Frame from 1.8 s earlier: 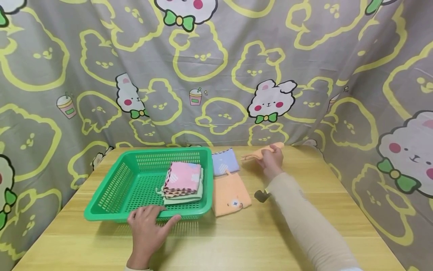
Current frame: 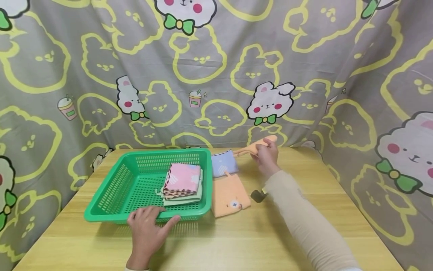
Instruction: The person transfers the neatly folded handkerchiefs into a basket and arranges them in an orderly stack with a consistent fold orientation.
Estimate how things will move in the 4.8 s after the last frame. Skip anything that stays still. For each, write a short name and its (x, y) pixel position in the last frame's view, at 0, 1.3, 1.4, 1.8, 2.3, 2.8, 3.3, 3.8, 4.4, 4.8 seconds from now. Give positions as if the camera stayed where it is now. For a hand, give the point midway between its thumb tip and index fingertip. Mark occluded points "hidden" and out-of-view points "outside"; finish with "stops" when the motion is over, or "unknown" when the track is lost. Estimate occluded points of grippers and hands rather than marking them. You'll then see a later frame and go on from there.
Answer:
folded orange handkerchief: (257, 146) (252, 143) (251, 143) (247, 142) (244, 141) (241, 140) (238, 141) (233, 143) (230, 143) (227, 144)
right hand: (261, 143) (255, 139) (255, 139) (252, 139) (249, 138) (246, 137) (243, 138) (239, 137) (236, 138) (233, 139)

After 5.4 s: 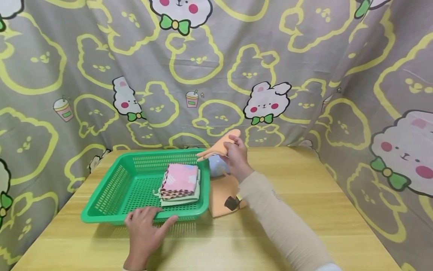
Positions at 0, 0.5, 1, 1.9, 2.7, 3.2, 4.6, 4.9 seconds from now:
folded orange handkerchief: (221, 145) (218, 145) (215, 145) (209, 147) (204, 148) (200, 152) (190, 162) (186, 165)
right hand: (227, 140) (223, 140) (219, 140) (213, 141) (208, 142) (205, 145) (198, 155) (194, 158)

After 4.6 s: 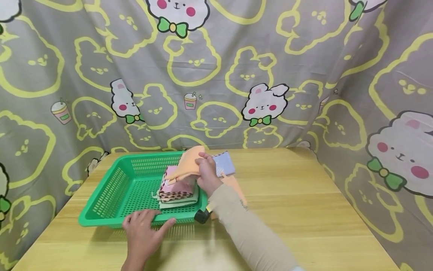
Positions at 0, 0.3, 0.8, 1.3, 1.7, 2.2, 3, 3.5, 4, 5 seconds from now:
folded orange handkerchief: (188, 164) (185, 167) (180, 167) (175, 174) (175, 179) (172, 170) (177, 176) stops
right hand: (196, 157) (192, 160) (186, 160) (180, 165) (182, 169) (175, 159) (180, 166) (183, 164) (189, 160) (192, 153)

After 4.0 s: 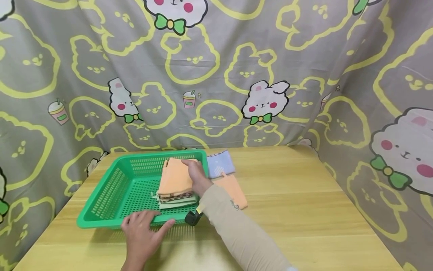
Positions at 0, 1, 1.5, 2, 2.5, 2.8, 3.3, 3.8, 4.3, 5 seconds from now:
folded blue handkerchief with dark trim: (220, 164) (220, 164) (220, 164) (220, 164) (220, 164) (220, 164) (220, 164) (216, 164) (220, 165) (241, 162)
right hand: (188, 160) (191, 152) (212, 148) (232, 152) (239, 162) (236, 168) (231, 171) (231, 170) (235, 168) (255, 161)

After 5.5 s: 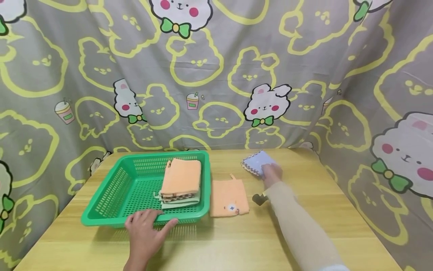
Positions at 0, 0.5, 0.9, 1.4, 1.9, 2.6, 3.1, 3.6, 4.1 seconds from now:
folded blue handkerchief with dark trim: (258, 163) (269, 162) (269, 159) (268, 158) (264, 157) (260, 156) (259, 155) (255, 154) (251, 154)
right hand: (267, 166) (276, 168) (276, 164) (274, 159) (269, 156) (265, 153) (263, 153) (260, 151) (257, 150)

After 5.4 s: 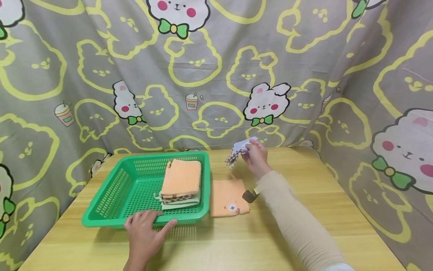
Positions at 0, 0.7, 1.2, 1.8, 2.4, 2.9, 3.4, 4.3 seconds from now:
folded blue handkerchief with dark trim: (241, 149) (236, 147) (232, 146) (228, 147) (224, 147) (220, 147) (216, 148) (208, 151)
right hand: (247, 142) (243, 140) (238, 139) (234, 139) (230, 139) (227, 138) (223, 139) (214, 143)

